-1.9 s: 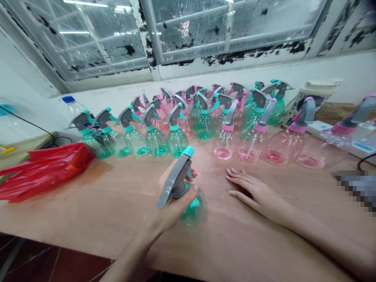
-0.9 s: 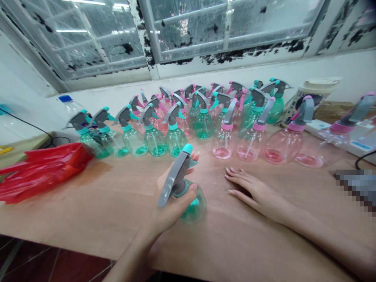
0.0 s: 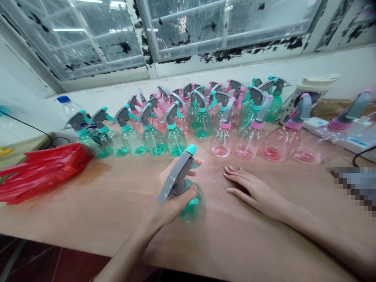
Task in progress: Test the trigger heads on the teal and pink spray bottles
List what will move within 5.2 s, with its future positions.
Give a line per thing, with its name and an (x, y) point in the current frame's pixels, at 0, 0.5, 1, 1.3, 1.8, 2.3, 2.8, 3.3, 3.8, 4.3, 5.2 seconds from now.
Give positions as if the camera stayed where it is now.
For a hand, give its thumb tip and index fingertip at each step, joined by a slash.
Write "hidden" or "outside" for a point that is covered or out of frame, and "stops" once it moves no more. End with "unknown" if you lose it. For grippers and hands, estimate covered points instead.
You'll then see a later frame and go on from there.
teal spray bottle: (187, 189) (190, 189) (195, 157) (195, 140) (195, 132) (197, 128) stops
pink spray bottle: (223, 133) (223, 133) (223, 133) (223, 133) (223, 133) (223, 133) (226, 125) (224, 159) (209, 204) (213, 203) (222, 165)
left hand: (196, 184)/(201, 167) (204, 180)/(185, 145) (162, 185)/(149, 158) (158, 200)/(155, 180) (176, 194)/(177, 177) (180, 188)/(182, 173) (195, 184)/(197, 168) (215, 172)/(205, 152) (210, 180)/(214, 156) (206, 184)/(215, 176) (217, 162)/(226, 145)
right hand: (230, 191)/(223, 176) (195, 225)/(199, 182) (191, 172)/(199, 149) (192, 150)/(201, 134) (193, 143)/(202, 125) (212, 143)/(211, 139) (216, 136)/(226, 122) (213, 171)/(220, 158) (204, 212)/(205, 184) (232, 184)/(228, 171) (232, 182)/(226, 169)

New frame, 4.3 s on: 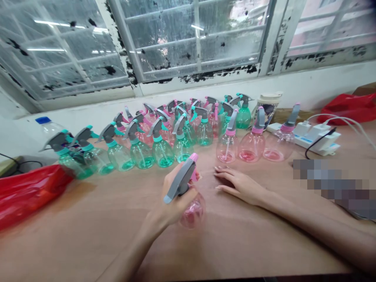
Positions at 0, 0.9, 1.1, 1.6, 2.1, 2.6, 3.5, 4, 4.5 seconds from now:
pink spray bottle: (189, 196) (196, 174) (199, 171) (200, 170) (200, 170) (200, 169) (199, 169) (200, 168) hidden
left hand: (191, 188)/(199, 180) (200, 168)/(206, 152) (202, 167)/(211, 152) (203, 166)/(208, 163) unknown

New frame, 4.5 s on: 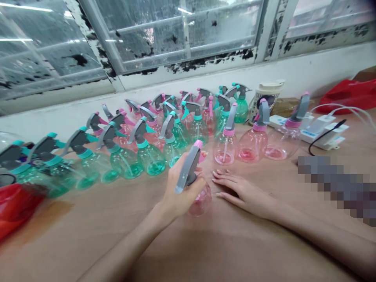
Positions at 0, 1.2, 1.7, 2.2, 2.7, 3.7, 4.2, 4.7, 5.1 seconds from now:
pink spray bottle: hidden hidden (197, 180) (196, 183) (197, 185) (198, 147) (200, 139) stops
pink spray bottle: (226, 139) (226, 139) (226, 139) (226, 139) (226, 139) (226, 139) (226, 139) (226, 139) (234, 148)
right hand: (219, 196)/(211, 182) (219, 196)/(211, 181) (219, 197)/(211, 181) (220, 197)/(211, 181) (206, 220)/(204, 176) (193, 156)/(204, 143) (195, 157)/(207, 136) (224, 144)/(235, 124) (220, 152)/(232, 142)

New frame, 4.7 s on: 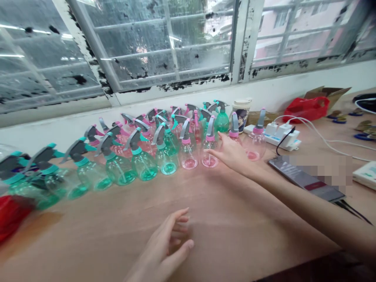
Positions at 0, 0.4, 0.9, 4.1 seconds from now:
pink spray bottle: (210, 145) (212, 150) (195, 204) (178, 177)
left hand: (188, 241)/(189, 215) (194, 227)/(192, 210) (206, 189)/(193, 164) (186, 177)/(189, 172)
right hand: (207, 149)/(216, 133) (205, 156)/(215, 147) (183, 234)/(191, 196) (212, 204)/(205, 181)

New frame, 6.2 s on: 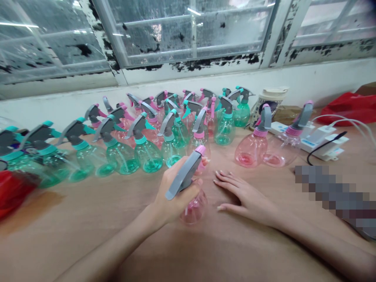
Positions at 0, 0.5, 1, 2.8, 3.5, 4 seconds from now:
pink spray bottle: (191, 190) (191, 189) (189, 189) (191, 190) (217, 187) (229, 170)
left hand: (200, 181)/(206, 169) (201, 179)/(204, 170) (198, 176)/(195, 178) (200, 178)/(197, 176) (233, 177)/(234, 164) (237, 188)/(226, 160)

